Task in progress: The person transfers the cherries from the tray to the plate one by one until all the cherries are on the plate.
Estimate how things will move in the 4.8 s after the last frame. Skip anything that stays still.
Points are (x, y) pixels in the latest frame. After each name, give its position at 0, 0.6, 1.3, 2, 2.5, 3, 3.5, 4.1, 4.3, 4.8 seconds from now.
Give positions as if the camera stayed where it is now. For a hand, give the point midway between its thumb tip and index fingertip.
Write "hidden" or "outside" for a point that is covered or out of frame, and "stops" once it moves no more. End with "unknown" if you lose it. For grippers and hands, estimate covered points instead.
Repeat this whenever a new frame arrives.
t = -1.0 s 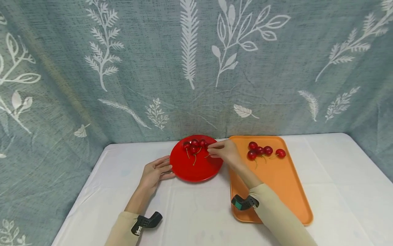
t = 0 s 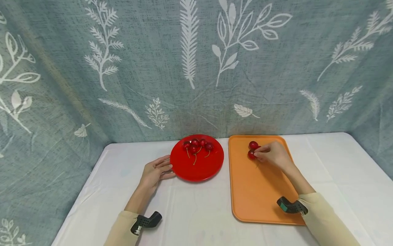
red cherry with stem: (251, 155) (251, 155) (247, 148) (229, 137) (210, 142) (201, 149) stops
right hand: (245, 153) (246, 160) (243, 154) (227, 144) (207, 148) (197, 152) (197, 153) (208, 146) (215, 144) (237, 143)

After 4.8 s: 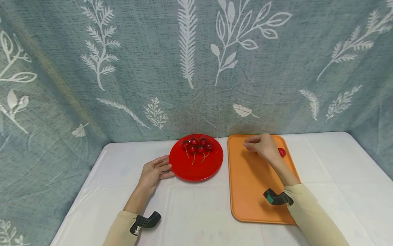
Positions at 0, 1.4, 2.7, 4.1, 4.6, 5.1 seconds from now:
red cherry with stem: hidden (259, 150) (240, 143) (205, 154) (208, 158) (208, 161)
right hand: (236, 143) (257, 157) (243, 142) (208, 151) (212, 149) (232, 145)

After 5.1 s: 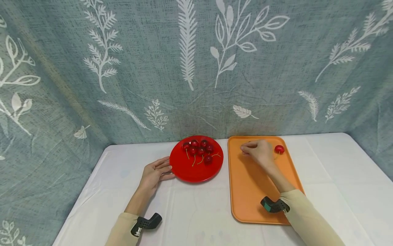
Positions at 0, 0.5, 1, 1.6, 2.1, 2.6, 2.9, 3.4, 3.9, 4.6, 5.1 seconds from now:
bright red cherry with stem: (279, 150) (279, 150) (279, 150) (279, 149) (271, 140) (251, 136) (234, 141) (214, 151) (207, 154) stops
right hand: (232, 147) (259, 145) (271, 151) (267, 155) (261, 147) (243, 144) (229, 149) (211, 156) (205, 159) (208, 155) (225, 143)

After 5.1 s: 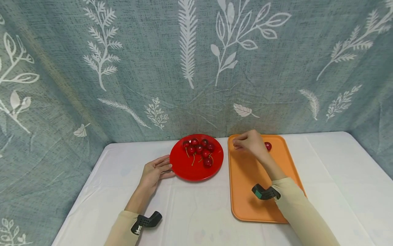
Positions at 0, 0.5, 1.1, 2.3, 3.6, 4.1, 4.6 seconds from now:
dark red cherry with stem: (268, 146) (267, 145) (265, 144) (258, 136) (220, 142) (215, 151) (213, 154)
right hand: (225, 142) (251, 142) (257, 151) (252, 142) (216, 147) (209, 155) (211, 155)

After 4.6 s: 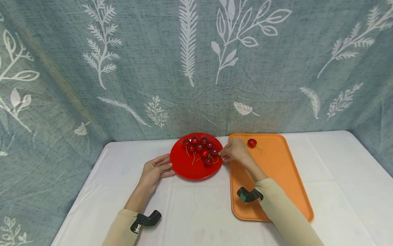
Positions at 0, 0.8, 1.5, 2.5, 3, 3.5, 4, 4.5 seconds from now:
red cherry with stem: (252, 143) (252, 143) (252, 143) (246, 147) (227, 148) (206, 159) (198, 161) (199, 160)
right hand: (211, 154) (239, 132) (253, 144) (243, 144) (227, 149) (205, 160) (198, 163) (200, 162)

